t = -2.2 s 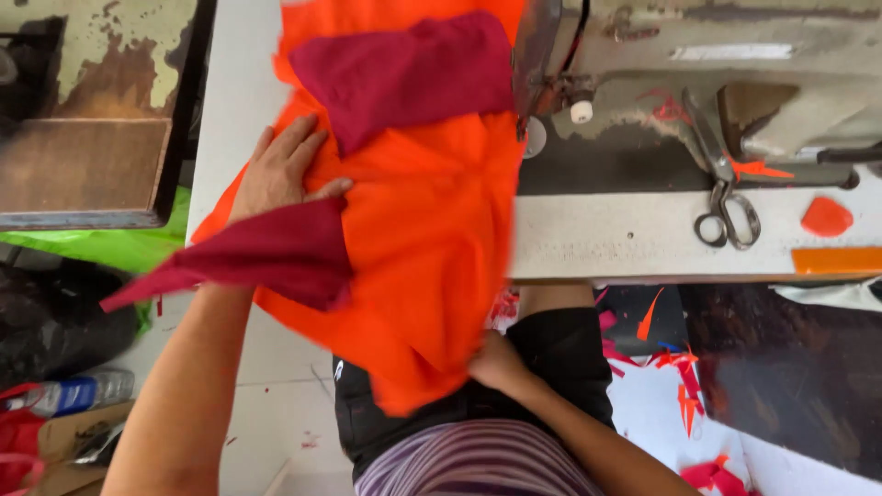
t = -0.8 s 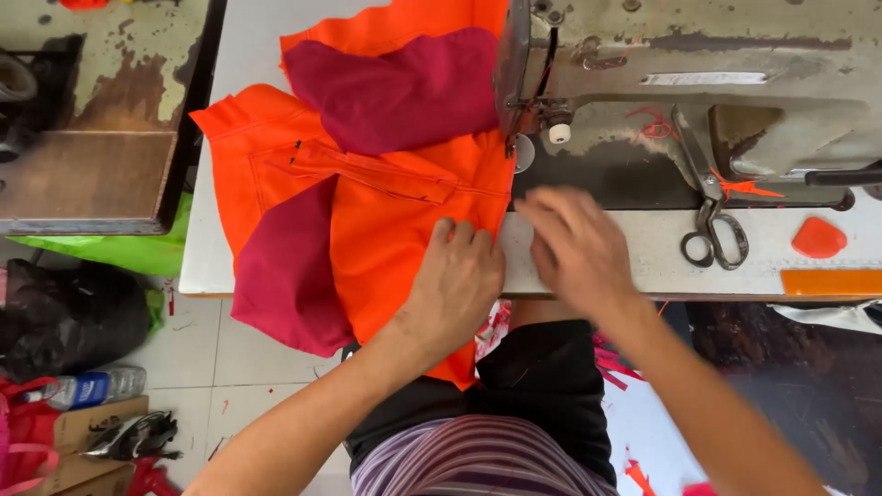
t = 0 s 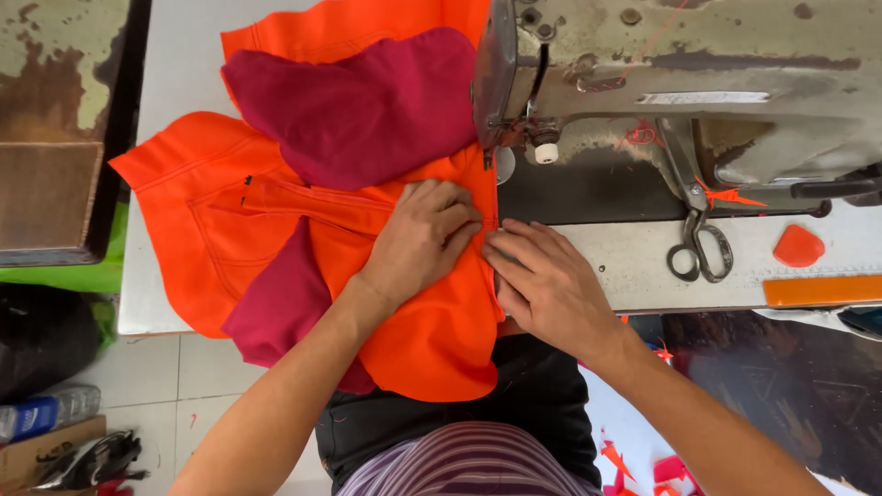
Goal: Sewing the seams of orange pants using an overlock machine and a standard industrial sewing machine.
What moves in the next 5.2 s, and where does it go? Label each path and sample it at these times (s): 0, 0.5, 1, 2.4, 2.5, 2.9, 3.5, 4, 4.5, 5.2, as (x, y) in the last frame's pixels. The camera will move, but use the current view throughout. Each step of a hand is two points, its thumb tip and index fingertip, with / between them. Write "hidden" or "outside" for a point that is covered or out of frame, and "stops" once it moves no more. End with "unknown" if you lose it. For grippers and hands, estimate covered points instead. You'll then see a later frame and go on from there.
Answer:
orange pants with maroon pockets: (351, 207) (345, 192) (344, 169) (347, 214) (344, 216) (350, 203) (347, 186) (345, 173) (360, 219) (355, 202)
left hand: (476, 224)/(472, 224) (476, 194)/(468, 196) (475, 172)/(471, 170) (368, 186)/(397, 163) (474, 242)/(495, 228) (492, 279)/(486, 227) (499, 255)/(478, 193) (493, 220)/(478, 163) (268, 201)/(259, 215) (507, 312)/(473, 228)
right hand: (500, 271)/(483, 248) (505, 247)/(486, 217) (503, 225)/(487, 193) (469, 381)/(494, 414) (471, 384)/(498, 415) (482, 381)/(504, 411) (488, 353)/(488, 371) (494, 338)/(484, 347) (499, 384)/(518, 415) (502, 385)/(522, 416)

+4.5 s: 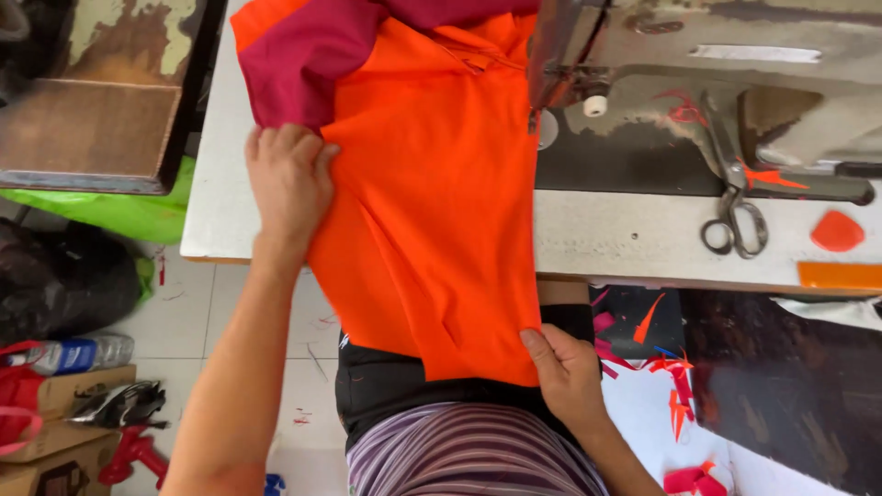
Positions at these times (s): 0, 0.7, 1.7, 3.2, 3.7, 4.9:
orange pants with maroon pockets: (413, 165) (411, 148) (413, 123) (429, 149) (428, 134) (435, 128)
left hand: (330, 144)/(321, 156) (545, 259)/(519, 180) (544, 198)/(522, 119) (546, 269)/(517, 186) (542, 246)/(510, 156) (536, 177)/(512, 95)
right hand: (529, 335)/(544, 367) (531, 337)/(548, 367) (533, 298)/(548, 327) (531, 351)/(547, 385) (527, 333)/(546, 364) (525, 305)/(535, 335)

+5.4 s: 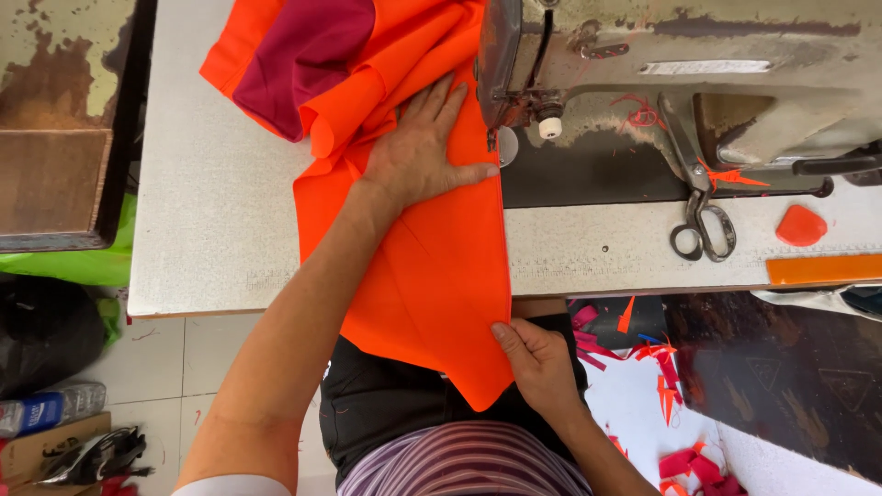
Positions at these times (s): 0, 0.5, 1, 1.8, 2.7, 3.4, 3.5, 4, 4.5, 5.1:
orange pants with maroon pockets: (386, 152) (388, 167) (382, 152) (387, 158) (382, 141) (380, 137) (379, 132) (386, 122) (386, 106) (380, 100)
left hand: (496, 170)/(461, 84) (508, 258)/(466, 179) (505, 224)/(464, 149) (430, 265)/(441, 262) (506, 274)/(466, 185) (496, 260)/(476, 199) (499, 262)/(478, 199) (501, 249)/(479, 179) (495, 226)/(477, 155) (488, 202)/(469, 129)
right hand: (497, 330)/(497, 358) (502, 345)/(525, 380) (502, 319)/(529, 353) (488, 320)/(482, 324) (496, 318)/(484, 336) (525, 304)/(510, 281) (519, 306)/(505, 284) (515, 285)/(507, 256) (505, 273)/(503, 233) (503, 247)/(500, 206)

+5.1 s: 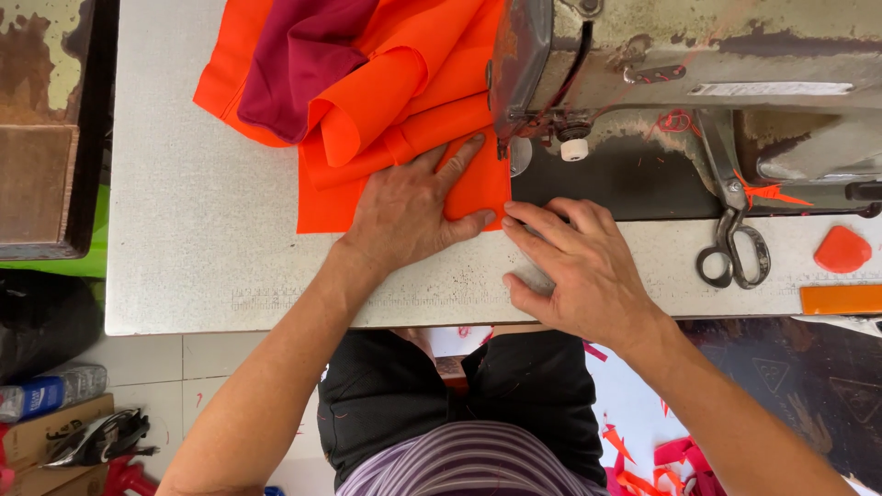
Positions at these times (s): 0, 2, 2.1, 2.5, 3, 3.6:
orange pants with maroon pockets: (372, 103) (350, 57) (339, 59) (316, 111) (305, 116) (317, 216)
large metal scissors: (730, 205) (730, 205) (730, 205) (673, 278) (461, 310) hidden
left hand: (494, 218)/(474, 134) (437, 99)/(442, 79) (407, 97)/(392, 94) (345, 161)/(344, 177) (351, 183)/(354, 197) (313, 456)/(294, 432)
right hand: (509, 273)/(507, 227) outside (758, 261)/(774, 225) (683, 307)/(674, 278) (485, 329)/(468, 323) (493, 324)/(474, 258)

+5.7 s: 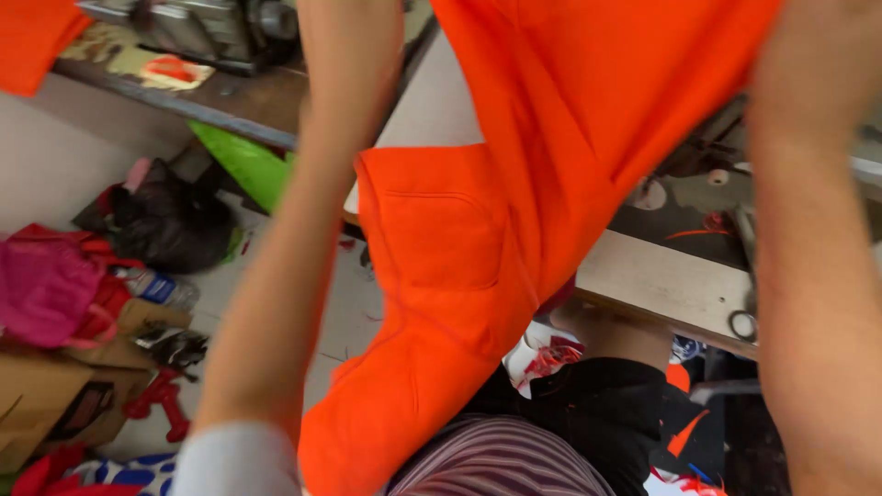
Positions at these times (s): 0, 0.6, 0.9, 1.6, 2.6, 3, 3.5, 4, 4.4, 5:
orange pants with maroon pockets: (531, 186) (462, 192) (470, 166) (531, 242) (550, 301) (554, 330) (565, 313) (566, 329) (569, 338) (645, 334)
large metal scissors: (746, 273) (746, 273) (746, 273) (746, 273) (746, 273) (746, 273) (838, 305) (837, 264) stops
right hand: outside (548, 75)/(554, 70) (511, 147)/(513, 140) (706, 248)/(709, 276) (641, 420)/(640, 402) (727, 375)/(727, 342) (741, 235)/(757, 216) (688, 203)/(700, 208) (605, 293)/(595, 277) outside

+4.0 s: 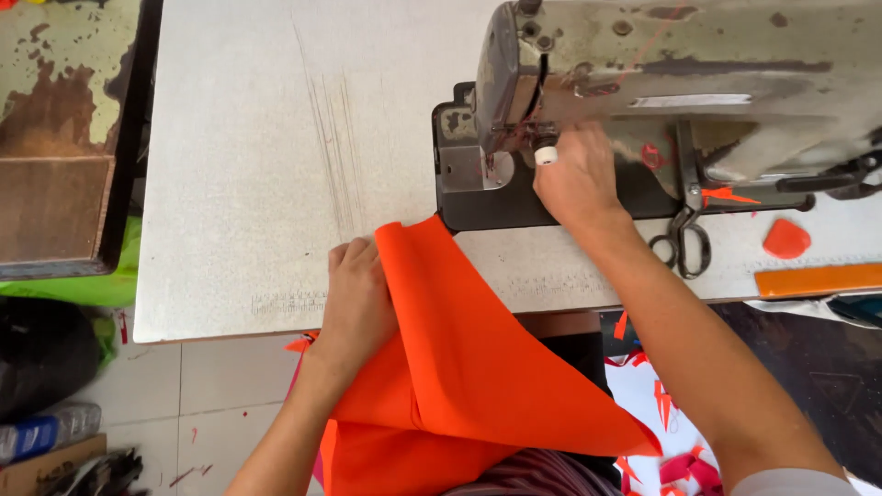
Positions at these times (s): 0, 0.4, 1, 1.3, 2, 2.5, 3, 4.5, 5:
orange pants with maroon pockets: (448, 372) (433, 429) (510, 396) (493, 361) (496, 327) (493, 317) (496, 315) (499, 304) (493, 316)
left hand: (406, 282)/(400, 285) (373, 301)/(375, 286) (457, 335)/(419, 354) (476, 239)/(477, 236) (501, 284)/(483, 234) (497, 282)/(481, 233) (494, 271)/(479, 218) (495, 240)/(479, 186) (396, 405)/(393, 382)
right hand: (531, 161)/(545, 161) (462, 341)/(450, 316) (747, 317)/(751, 306) (509, 279)/(503, 242) (469, 199)/(503, 171) (493, 185)/(489, 185) (495, 259)/(488, 222) (535, 196)/(557, 175) (641, 368)/(622, 360)

